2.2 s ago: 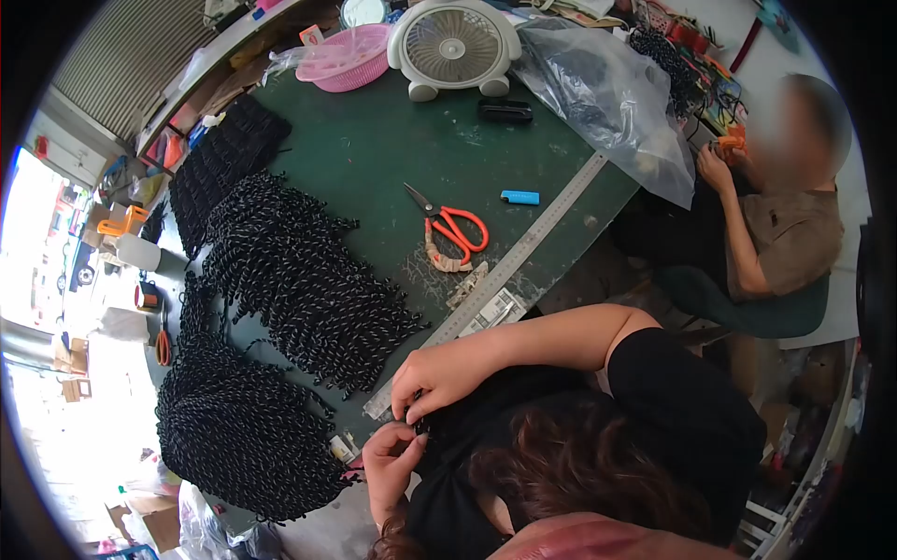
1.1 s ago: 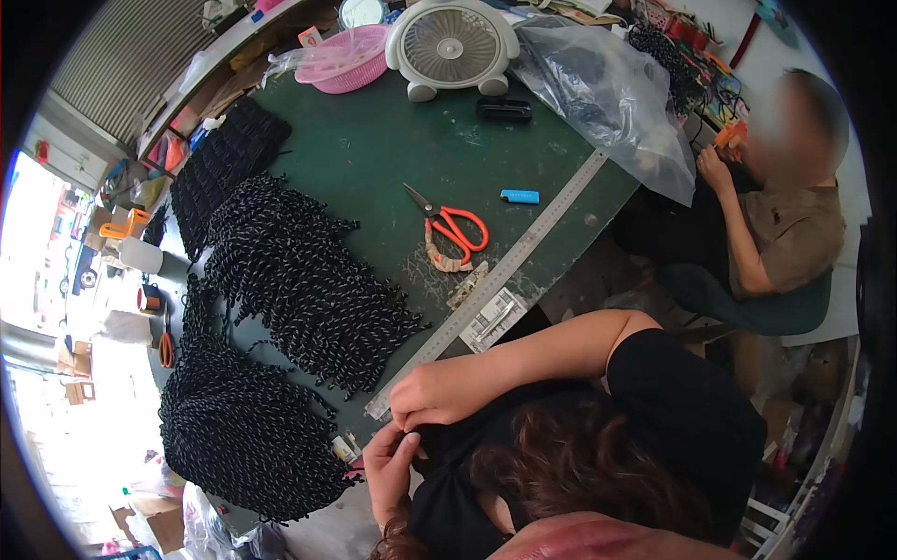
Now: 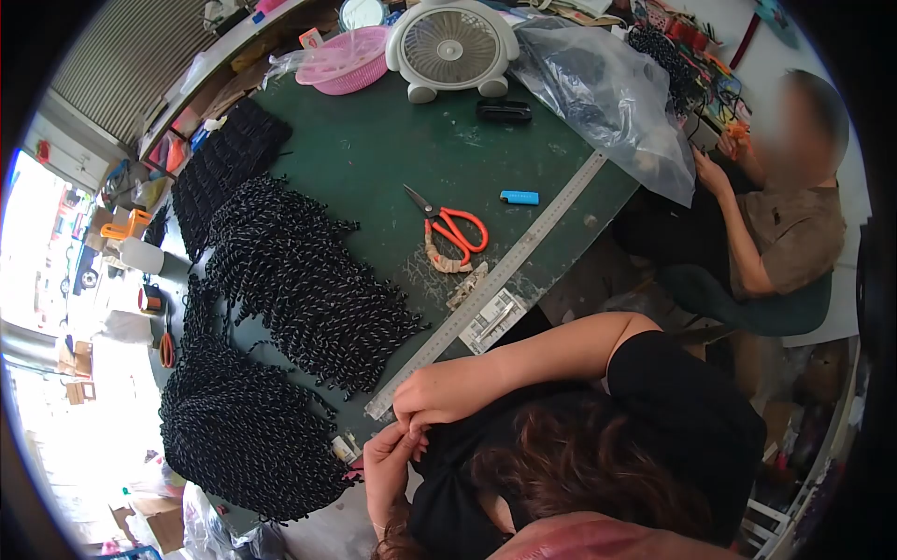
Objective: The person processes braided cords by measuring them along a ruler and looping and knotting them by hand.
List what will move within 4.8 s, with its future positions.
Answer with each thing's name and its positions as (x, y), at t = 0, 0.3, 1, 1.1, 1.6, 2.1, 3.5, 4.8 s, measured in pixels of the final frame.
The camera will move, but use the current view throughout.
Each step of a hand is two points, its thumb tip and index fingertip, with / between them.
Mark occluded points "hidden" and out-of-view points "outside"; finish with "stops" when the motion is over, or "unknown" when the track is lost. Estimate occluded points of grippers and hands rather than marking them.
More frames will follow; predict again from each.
black braided cord with white flecks: (419, 433) (419, 434) (396, 416) (398, 422) (398, 407) (395, 411) (397, 411) (415, 417)
left hand: (415, 430)/(423, 428) (418, 427)/(429, 424) (393, 426)/(401, 424) (394, 424)/(402, 422) (388, 418)/(390, 410) (389, 414)/(383, 400) (382, 404)/(380, 402) (411, 409)/(401, 402)
right hand: (419, 433)/(415, 426) (422, 431)/(419, 426) (417, 416)/(414, 409) (412, 421)/(407, 412) (404, 416)/(397, 410) (408, 411)/(404, 414) (416, 406)/(398, 409) (402, 415)/(386, 417)

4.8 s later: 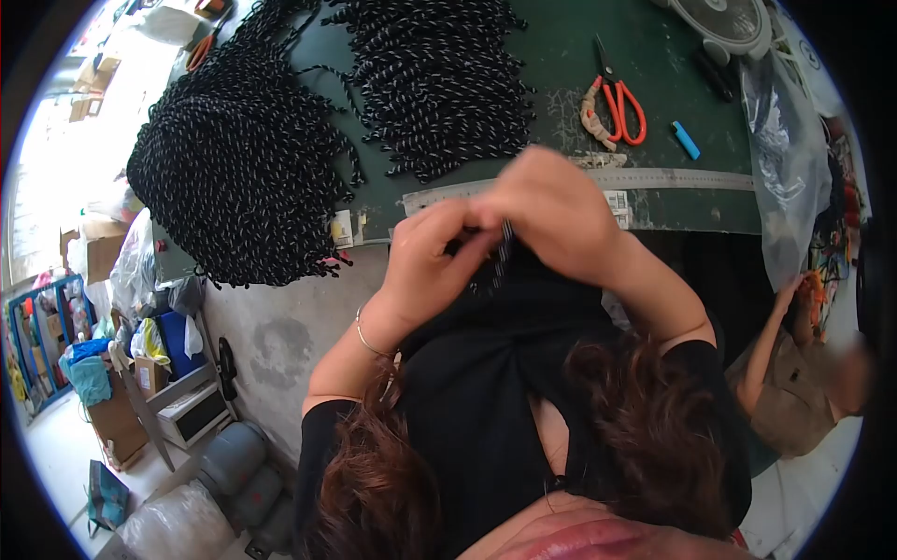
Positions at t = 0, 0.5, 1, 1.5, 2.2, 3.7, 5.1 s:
black braided cord with white flecks: (502, 248) (488, 209) (511, 241) (482, 211) (498, 227) (490, 222) (498, 233)
left hand: (488, 234)/(487, 219) (471, 208)/(466, 196) (482, 223)/(482, 214) (466, 202)/(461, 194) (483, 240)/(482, 230) (450, 228)/(456, 217) (471, 234)/(467, 226)
right hand: (498, 235)/(484, 224) (504, 224)/(506, 209) (503, 239)/(493, 228) (492, 241)/(491, 226) (475, 210)/(473, 211) (477, 204)/(477, 210) (488, 209)/(493, 209)

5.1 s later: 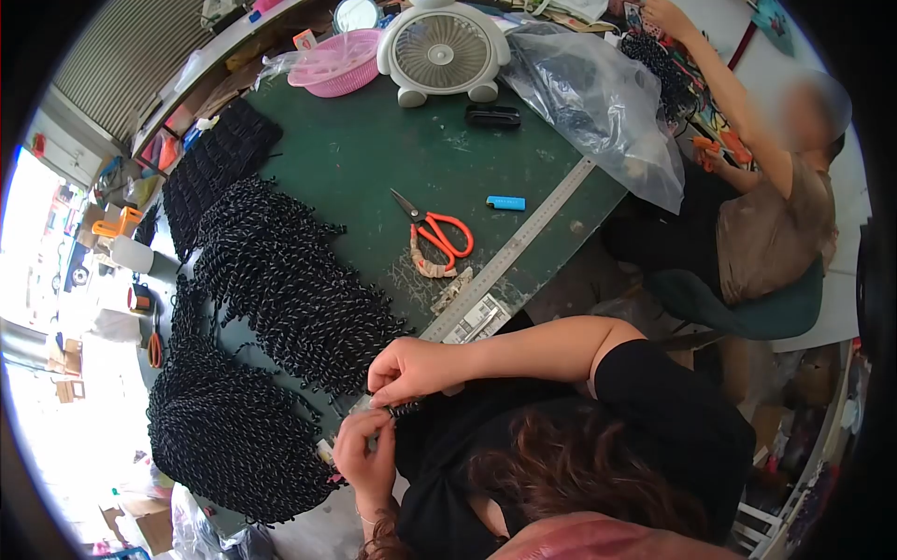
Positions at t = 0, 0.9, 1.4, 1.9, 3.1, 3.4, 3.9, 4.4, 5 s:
black braided cord with white flecks: (398, 409) (370, 394) (393, 419) (400, 398) (368, 408) (365, 406) (369, 417) (377, 431) (379, 421)
left hand: (385, 419)/(377, 417) (362, 406)/(354, 401) (376, 405)/(369, 400) (382, 411)/(382, 407) (377, 405)/(368, 404) (370, 402)/(365, 401) (380, 407)/(372, 401) (398, 416)/(389, 411) (394, 412)/(383, 408)
right hand: (377, 402)/(383, 398) (396, 408)/(384, 407) (391, 407)/(384, 404) (377, 395)/(385, 394) (380, 408)/(386, 401) (374, 387)/(373, 389) (394, 407)/(391, 397) (405, 420)/(402, 410) (398, 408)/(388, 396)

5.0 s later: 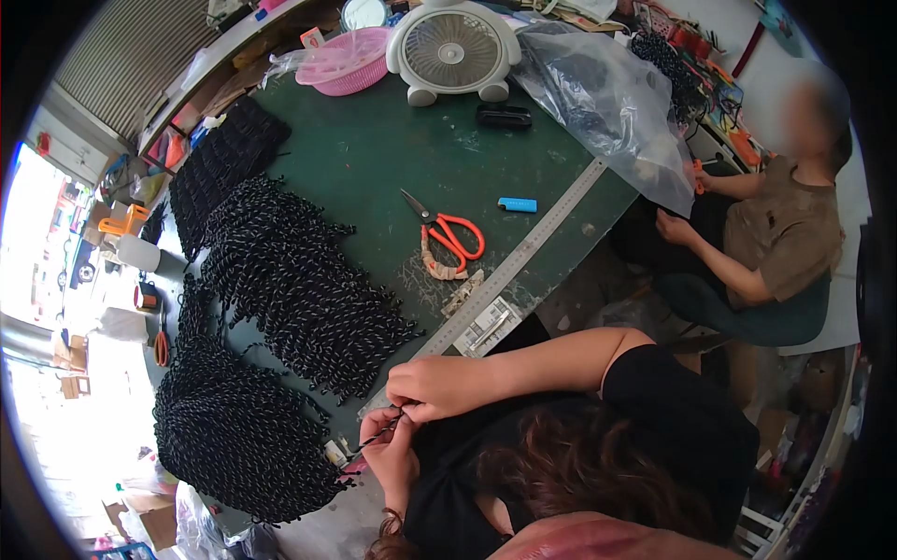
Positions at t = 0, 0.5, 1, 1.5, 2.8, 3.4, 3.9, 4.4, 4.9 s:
black braided cord with white flecks: (388, 424) (406, 412) (382, 411) (375, 401) (399, 423) (399, 417) (375, 394) (394, 403) (407, 400)
left hand: (403, 416)/(392, 411) (409, 418)/(398, 412) (371, 414)/(361, 404) (338, 419)/(336, 413) (380, 407)/(404, 406) (380, 405)/(403, 407) (363, 398)/(374, 385) (396, 408)/(387, 397) (403, 412)/(395, 405)
right hand: (408, 411)/(398, 399) (393, 393)/(391, 391) (394, 413)/(390, 399) (414, 393)/(400, 389) (399, 412)/(399, 400) (403, 412)/(395, 399) (391, 395)/(383, 390) (411, 404)/(401, 392) (425, 398)/(412, 388)

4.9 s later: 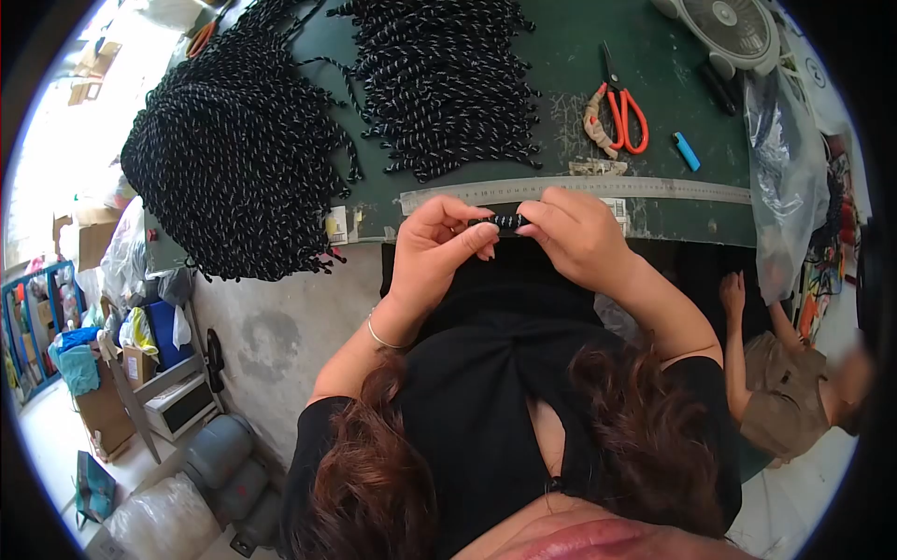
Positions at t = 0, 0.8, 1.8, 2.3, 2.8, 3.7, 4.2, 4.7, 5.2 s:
black braided cord with white flecks: (503, 221) (515, 236) (515, 234) (516, 226) (538, 235) (527, 241) (526, 242) (516, 237) (522, 231)
left hand: (488, 232)/(484, 216) (500, 242)/(495, 224) (497, 229)/(496, 223) (499, 229)/(501, 213) (503, 236)/(518, 221) (507, 259)/(503, 242) (491, 258)/(489, 236) (521, 244)/(517, 216) (503, 237)/(508, 212)
right hand: (523, 235)/(523, 213) (534, 251)/(529, 226) (527, 255)/(531, 237) (547, 222)/(529, 229) (571, 236)/(540, 233) (567, 238)/(532, 234) (580, 222)/(559, 228) (540, 242)/(529, 221) (545, 245)/(533, 219)

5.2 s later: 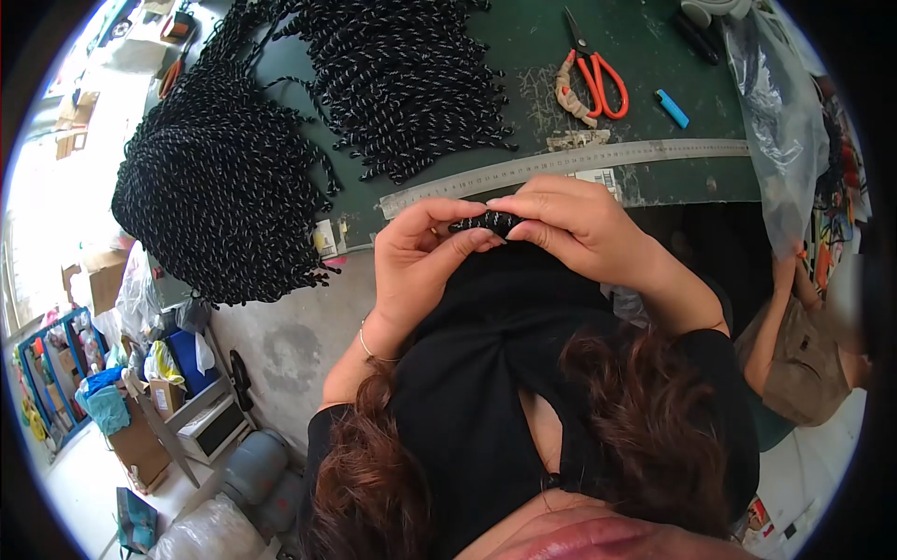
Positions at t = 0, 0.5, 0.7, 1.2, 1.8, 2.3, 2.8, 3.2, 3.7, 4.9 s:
black braided cord with white flecks: (493, 223) (503, 221) (512, 217) (503, 236) (494, 227) (493, 223) (486, 218) (491, 225) (478, 205) (464, 208)
left hand: (476, 231)/(476, 205) (484, 231)/(490, 211) (484, 229)/(492, 204) (473, 230)/(477, 223) (457, 214)/(450, 201) (473, 221)/(463, 209) (449, 211)/(447, 198) (459, 228)/(470, 219) (441, 193)/(445, 190) (474, 213)/(464, 183)
right hand: (519, 233)/(501, 208) (521, 238)/(514, 215) (519, 237)/(512, 211) (531, 259)/(516, 236) (513, 250)/(502, 219) (511, 260)/(500, 233) (521, 231)/(511, 230) (515, 242)/(516, 238) (514, 226)/(510, 216) (503, 218)/(497, 211)

